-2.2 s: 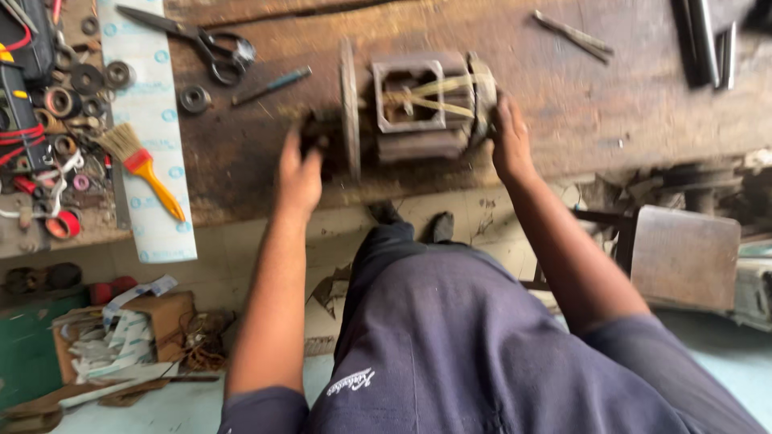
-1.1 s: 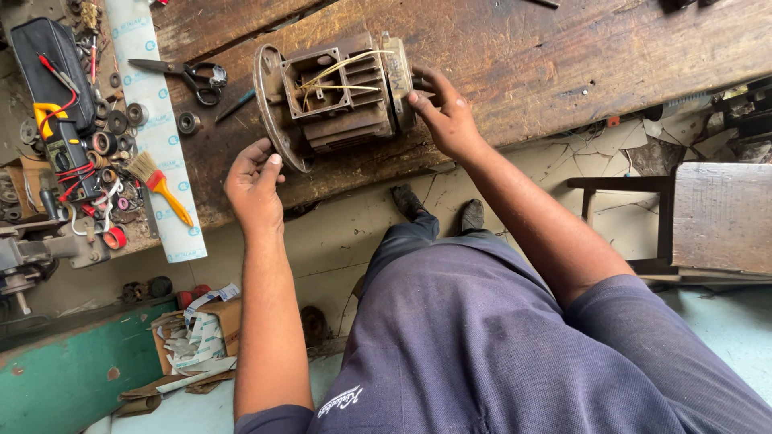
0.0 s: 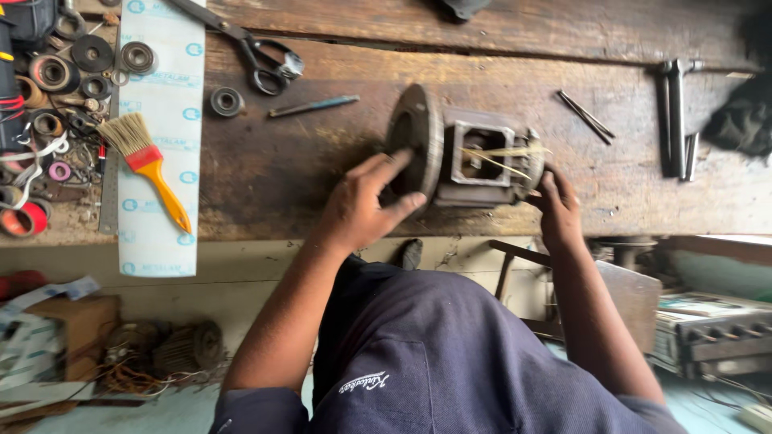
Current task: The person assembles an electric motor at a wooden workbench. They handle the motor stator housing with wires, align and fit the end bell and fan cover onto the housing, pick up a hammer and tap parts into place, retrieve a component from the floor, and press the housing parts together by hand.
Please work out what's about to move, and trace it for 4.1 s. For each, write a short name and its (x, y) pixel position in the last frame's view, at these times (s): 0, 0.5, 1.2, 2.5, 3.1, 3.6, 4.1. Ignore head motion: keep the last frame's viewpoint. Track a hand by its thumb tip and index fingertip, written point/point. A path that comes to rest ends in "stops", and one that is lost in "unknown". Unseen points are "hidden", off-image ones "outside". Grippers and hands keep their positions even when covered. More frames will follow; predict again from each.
electric motor with flange and wires: (468, 154) (466, 171) (467, 172) (443, 165) (424, 161) (414, 163) (416, 161)
left hand: (421, 198)/(403, 153) (389, 178)/(391, 156) (382, 173)/(386, 159) (384, 214)/(365, 200) (364, 207)/(339, 187) (340, 205)/(311, 181) (353, 205)/(314, 179)
right hand: (543, 173)/(541, 158) (568, 172)/(567, 158) (571, 168)/(566, 155) (509, 190)/(500, 160) (488, 185)/(481, 153) (487, 187)/(479, 152) (483, 205)/(488, 140)

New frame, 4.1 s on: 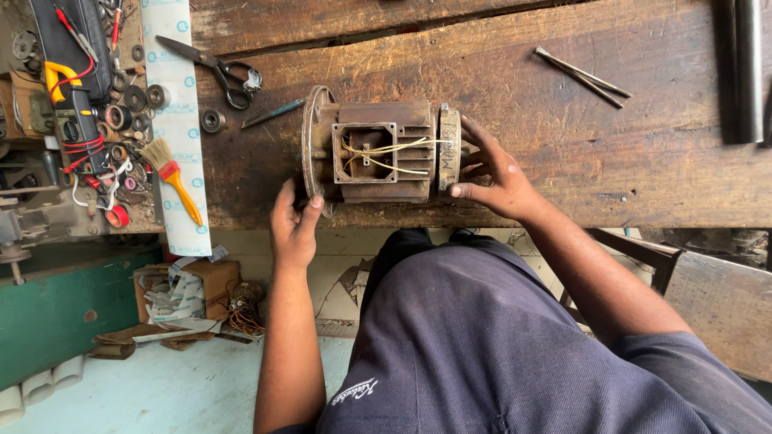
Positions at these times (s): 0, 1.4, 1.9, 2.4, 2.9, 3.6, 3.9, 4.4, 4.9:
electric motor with flange and wires: (380, 151) (376, 153) (367, 155) (333, 153) (322, 157) (325, 154) (314, 148) (291, 137) (314, 139)
left hand: (317, 200)/(296, 175) (322, 174)/(286, 143) (305, 159)/(288, 149) (254, 166)/(271, 150) (251, 167)/(273, 155) (252, 169)/(277, 157) (247, 166)/(282, 156) (236, 158)/(256, 122) (270, 142)/(276, 109)
right hand: (450, 194)/(466, 117) (446, 203)/(458, 105) (434, 207)/(450, 112) (388, 191)/(414, 96) (381, 185)/(402, 92) (375, 174)/(398, 84) (340, 160)/(362, 62) (328, 136)/(380, 87) (366, 152)/(413, 104)

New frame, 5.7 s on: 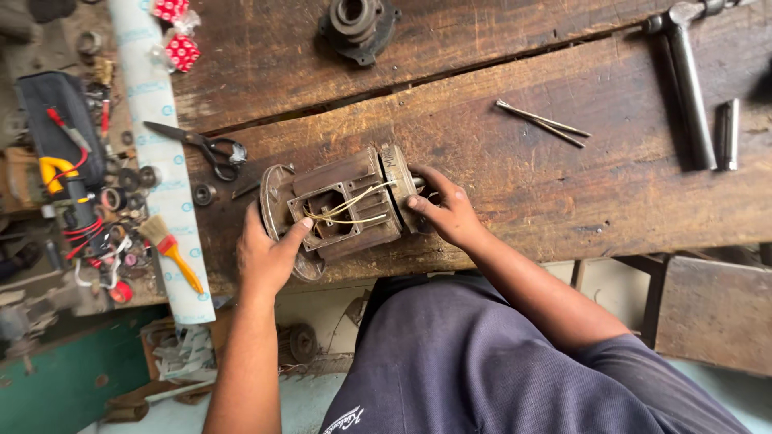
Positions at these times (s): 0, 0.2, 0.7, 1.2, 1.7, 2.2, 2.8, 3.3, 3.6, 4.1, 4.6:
electric motor with flange and wires: (340, 210) (337, 208) (353, 204) (350, 205) (330, 213) (297, 222) (280, 221) (271, 228) (283, 218) (275, 217) (283, 218)
steel ball-peen hammer: (689, 82) (689, 82) (689, 82) (689, 82) (689, 82) (689, 82) (689, 82) (690, 79) (657, 56) (434, 193) (416, 192)
left hand: (308, 223)/(271, 199) (304, 219)/(264, 196) (332, 176)/(302, 117) (383, 170)/(409, 151) (356, 182)/(388, 154) (305, 197)/(355, 132) (261, 193)/(330, 140) (242, 206)/(312, 151) (262, 196)/(320, 133) (257, 198)/(322, 137) (272, 196)/(334, 139)
right hand: (412, 201)/(412, 170) (403, 198)/(406, 163) (411, 203)/(415, 162) (417, 211)/(419, 170) (397, 224)/(404, 184) (353, 237)/(356, 191) (340, 247)/(339, 197) (665, 94)/(760, 61) (672, 63)/(710, 37) (462, 228)/(473, 220) (446, 213)/(455, 227)

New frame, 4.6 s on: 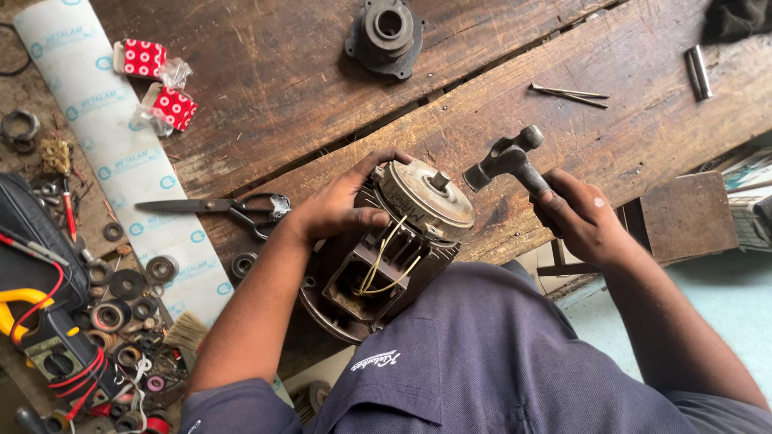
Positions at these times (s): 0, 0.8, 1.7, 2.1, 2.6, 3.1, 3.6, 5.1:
steel ball-peen hammer: (528, 177) (511, 187) (533, 178) (535, 175) (489, 184) (482, 153) (508, 200) (516, 156)
left hand: (387, 227)/(405, 155) (380, 231)/(401, 150) (378, 245)/(399, 162) (379, 234)/(398, 157) (384, 235)/(402, 159) (382, 233)/(401, 160) (383, 236)/(400, 162) (388, 235)/(403, 164)
right hand: (540, 192)/(539, 204) (525, 205)/(529, 216) (539, 199)/(538, 211) (544, 194)/(543, 206) (510, 205)/(518, 211) (493, 170)/(502, 184) (520, 217)/(526, 227) (524, 180)/(521, 192)

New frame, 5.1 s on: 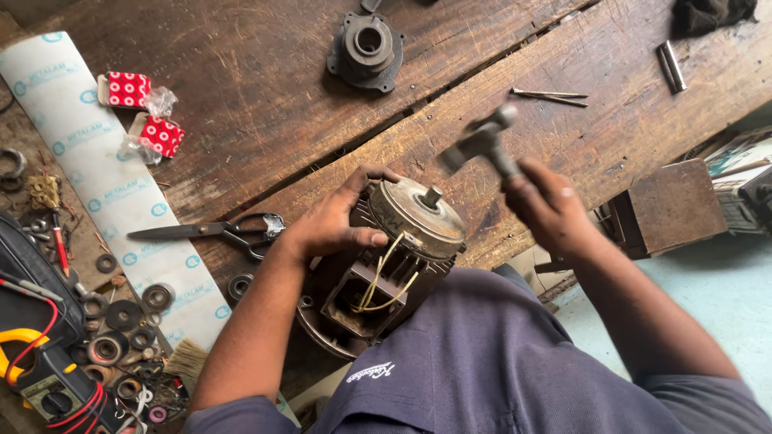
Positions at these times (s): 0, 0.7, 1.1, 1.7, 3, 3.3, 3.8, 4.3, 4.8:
electric motor with flange and wires: (384, 265) (385, 264) (388, 264) (398, 260) (412, 255) (403, 254) (400, 260) (393, 269) (394, 267)
steel ball-peen hammer: (501, 159) (507, 190) (467, 169) (594, 133) (632, 85) stops
long thin metal bolt: (549, 94) (549, 94) (549, 94) (549, 94) (616, 140) (513, 223) (495, 225) (484, 229) (482, 230)
left hand: (383, 246)/(392, 174) (390, 242)/(396, 176) (392, 243)/(399, 175) (407, 231)/(413, 171) (452, 225)/(441, 180) (460, 223)/(431, 174) (444, 221)/(403, 189) (434, 215)/(399, 196) (436, 213)/(397, 196)
right hand: (512, 181)/(509, 193) (519, 207)/(520, 219) (483, 183)/(494, 189) (598, 145)/(608, 144) (594, 124)/(596, 112) (557, 200)/(548, 199) (526, 204)/(517, 203) stops

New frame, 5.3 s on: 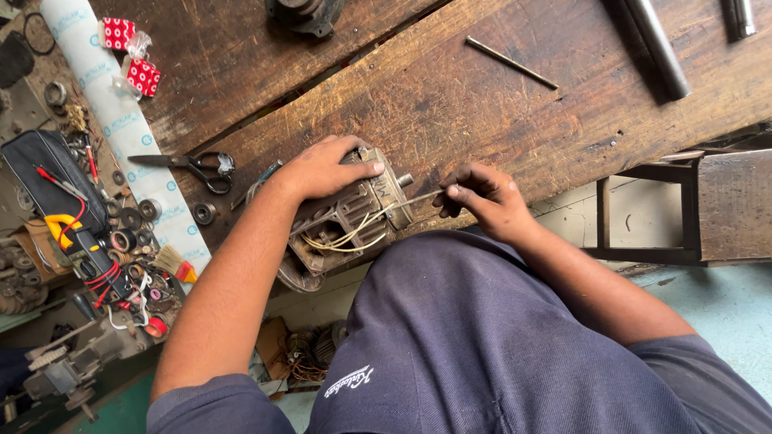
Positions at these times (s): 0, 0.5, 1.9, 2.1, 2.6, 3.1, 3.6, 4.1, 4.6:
electric motor with flange and wires: (335, 217) (341, 215) (350, 200) stops
long thin metal bolt: (398, 206) (392, 205) (401, 194) (407, 190) (414, 186) (412, 187) (410, 193) (404, 193) (394, 194)
left hand: (381, 170)/(363, 145) (385, 167)/(363, 142) (294, 238)/(263, 204) (300, 247)/(292, 215) (309, 264)/(313, 235) (297, 257)/(298, 230) (298, 260)/(303, 229) (307, 261)/(294, 221) (302, 262)/(294, 215)
right hand: (455, 185)/(449, 184) (446, 177)/(441, 178) (427, 192)/(425, 176) (435, 184)/(429, 173) (438, 178)/(436, 168) (439, 183)/(435, 173) (431, 188)/(426, 177) (427, 186)/(423, 174) (424, 181)/(417, 173)

